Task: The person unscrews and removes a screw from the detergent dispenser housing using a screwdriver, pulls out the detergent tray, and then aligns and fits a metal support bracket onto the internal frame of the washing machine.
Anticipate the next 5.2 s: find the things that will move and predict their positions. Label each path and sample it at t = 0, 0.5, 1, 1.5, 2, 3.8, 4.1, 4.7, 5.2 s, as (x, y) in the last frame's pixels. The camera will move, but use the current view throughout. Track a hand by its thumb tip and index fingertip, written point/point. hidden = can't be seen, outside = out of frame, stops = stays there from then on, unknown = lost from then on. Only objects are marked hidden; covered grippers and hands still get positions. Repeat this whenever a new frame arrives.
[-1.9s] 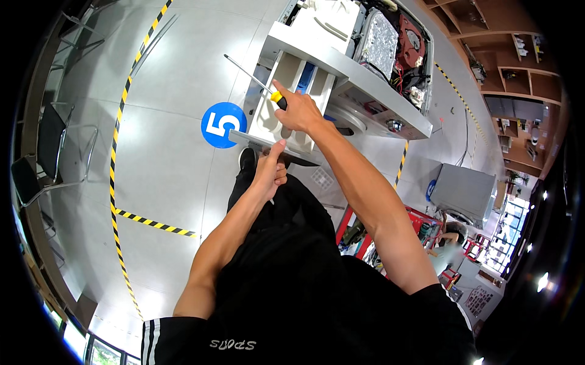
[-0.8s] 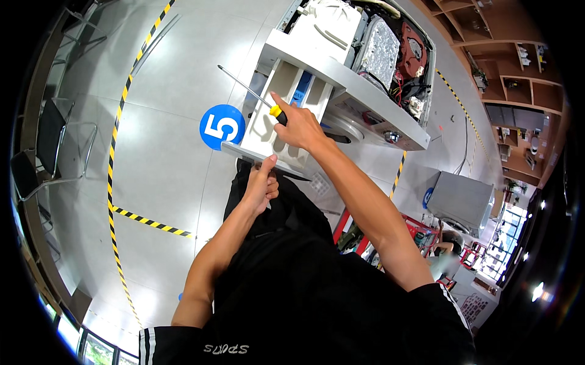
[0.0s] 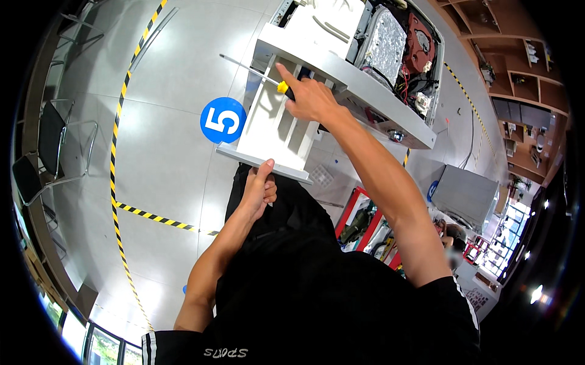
yellow and black screwdriver: (280, 86) (277, 96) (278, 98) (281, 94) (285, 91) (354, 177) (351, 180) (363, 206) (369, 204)
white detergent drawer: (277, 123) (274, 133) (274, 131) (276, 127) (278, 124) (275, 116) (278, 118) (288, 85) (275, 61)
left hand: (271, 160)/(268, 171) (267, 173)/(265, 187) unknown
right hand: (294, 102)/(282, 65) (291, 111)/(276, 76) (291, 116)/(278, 78) (292, 111)/(281, 73) (297, 106)/(286, 71) (346, 192)/(356, 165) (344, 194)/(354, 167) (350, 217)/(366, 199) (357, 212)/(369, 200)

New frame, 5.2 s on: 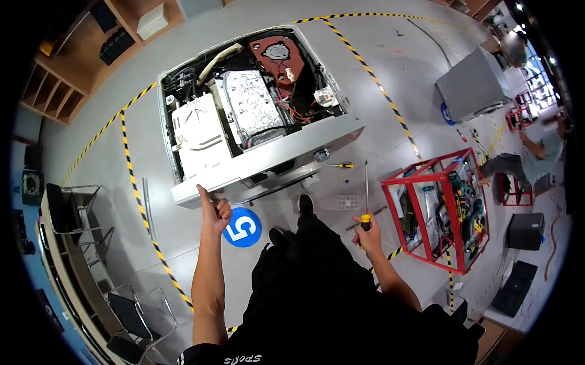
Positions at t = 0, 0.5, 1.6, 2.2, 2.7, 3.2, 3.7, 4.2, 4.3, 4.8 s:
yellow and black screwdriver: (366, 214) (375, 175) (178, 218) (158, 197) (212, 233) (198, 257) (159, 272) (153, 267) (167, 275) (236, 296)
long metal support bracket: (148, 208) (148, 208) (148, 208) (148, 208) (152, 201) (151, 209) (115, 228) (126, 236) (144, 246) (174, 267)
left hand: (196, 187)/(223, 194) (240, 246)/(237, 237) (191, 300)/(190, 296) (125, 255)/(129, 258) (150, 221)/(149, 222) (151, 220)/(149, 219) (111, 229)/(111, 231) (105, 249)/(107, 241) (111, 258)/(113, 249) (139, 271)/(146, 264)
right hand: (358, 229)/(365, 209) (368, 188)/(369, 171) (180, 229)/(190, 232) (155, 202)/(161, 206) (209, 238)/(212, 241) (192, 260)/(195, 265) (152, 268)/(157, 274) (142, 262)/(149, 252) (152, 267)/(162, 255) (221, 282)/(234, 282)

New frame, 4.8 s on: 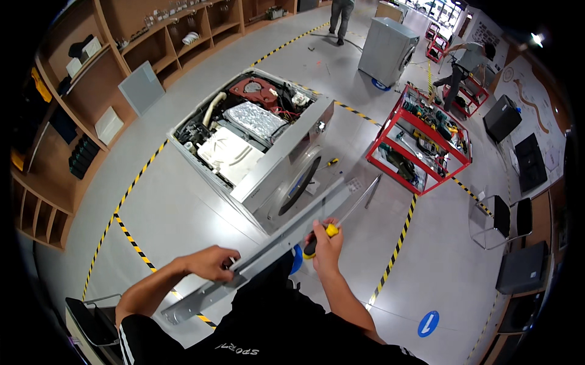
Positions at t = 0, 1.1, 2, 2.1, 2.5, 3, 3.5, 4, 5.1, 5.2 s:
yellow and black screwdriver: (335, 228) (322, 10) (291, 78) (298, 83) (319, 98) (333, 105) (325, 96) (295, 101) (275, 139) (275, 142)
long metal support bracket: (265, 255) (298, 36) (277, 78) (284, 84) (306, 98) (320, 102) (313, 95) (281, 111) (269, 148) (268, 149)
left hand: (232, 276)/(237, 266) (298, 43)/(296, 46) (268, 147)/(266, 147) (270, 146)/(268, 147) (269, 144)/(269, 145) (268, 145)/(268, 148) (269, 148)/(269, 147) (273, 158)/(274, 153) (249, 186)/(246, 187) (241, 192)/(238, 193)
right hand: (317, 221)/(325, 220) (324, 10)/(311, 2) (291, 84)/(280, 72) (297, 89)/(286, 78) (318, 104)/(310, 92) (332, 111)/(324, 100) (325, 103)/(315, 91) (300, 105)/(280, 96) (281, 137)/(258, 138) (280, 139)/(258, 140)

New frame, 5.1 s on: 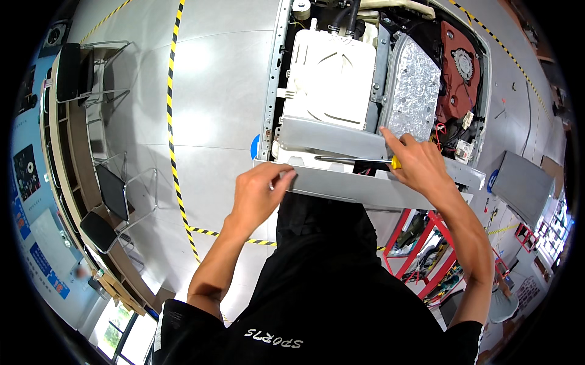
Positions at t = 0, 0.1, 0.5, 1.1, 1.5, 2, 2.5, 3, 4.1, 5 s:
yellow and black screwdriver: (391, 162) (387, 163) (379, 161) (367, 156) (387, 154) (375, 163) (406, 157) (415, 153) (478, 169) (538, 181)
long metal support bracket: (377, 146) (374, 146) (366, 147) (368, 150) (392, 154) (392, 155) (384, 154) (372, 148) (407, 131) (514, 171)
left hand: (291, 174)/(289, 169) (275, 166)/(273, 161) (254, 142)/(251, 139) (263, 136)/(256, 127) (254, 131)/(247, 123) (252, 129)/(245, 119) (254, 132)/(247, 121) (255, 137)/(254, 132) (286, 157)/(287, 156) (548, 207)/(548, 138)
right hand: (398, 167)/(386, 129) (394, 167)/(382, 130) (385, 165)/(375, 130) (372, 162)/(368, 133) (366, 148)/(363, 131) (385, 163)/(384, 145) (406, 167)/(409, 147) (410, 164)/(414, 147) (466, 172)/(478, 160) (522, 175)/(523, 173)

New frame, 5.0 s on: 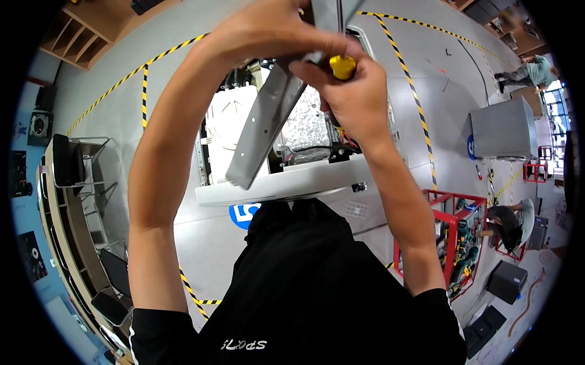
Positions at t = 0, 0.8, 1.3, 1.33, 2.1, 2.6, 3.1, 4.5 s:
yellow and black screwdriver: (342, 62) (428, 136) (417, 134) (418, 134) (403, 138) (406, 140) (412, 140) (411, 134)
long metal support bracket: (291, 78) (315, 128) (316, 144) (316, 143) (322, 149) (319, 152) (303, 156) (295, 162)
left hand: (356, 61)/(332, 33) (287, 148)/(285, 124) (295, 159)/(294, 138) (295, 159)/(295, 138) (299, 164)/(300, 143) (304, 147)/(294, 142) (220, 173)/(221, 158) (208, 174)/(207, 176)
right hand: (298, 72)/(323, 73) (415, 126)/(413, 127) (407, 130)/(407, 133) (408, 130)/(408, 133) (392, 140)/(396, 143) (394, 140)/(396, 142) (400, 142)/(403, 144) (401, 137)/(407, 131)

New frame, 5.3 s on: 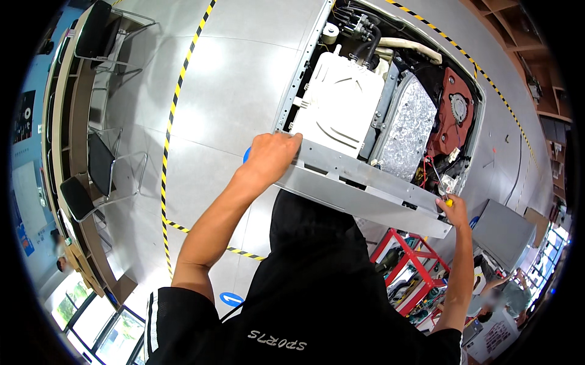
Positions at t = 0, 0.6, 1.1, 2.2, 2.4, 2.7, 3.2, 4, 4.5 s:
yellow and black screwdriver: (448, 200) (451, 199) (455, 201) (450, 200) (451, 201) (455, 201) (406, 121) (400, 110) (400, 110)
long metal support bracket: (370, 174) (365, 175) (370, 173) (362, 175) (362, 174) (368, 176) (369, 177) (380, 180) (391, 184)
left hand: (291, 152)/(292, 142) (303, 162)/(305, 150) (273, 144)/(263, 137) (277, 142)/(265, 142) (277, 139)/(266, 140) (272, 136)/(263, 142) (271, 135)/(263, 138) (274, 144)/(278, 121) (260, 145)/(274, 123)
right hand: (438, 202)/(444, 202) (441, 202)/(447, 203) (444, 202)/(449, 205) (440, 202)/(445, 202) (440, 203)/(445, 201) (443, 200)/(451, 195) (403, 130)/(405, 119) (455, 210)/(461, 202) (440, 214)/(450, 203)

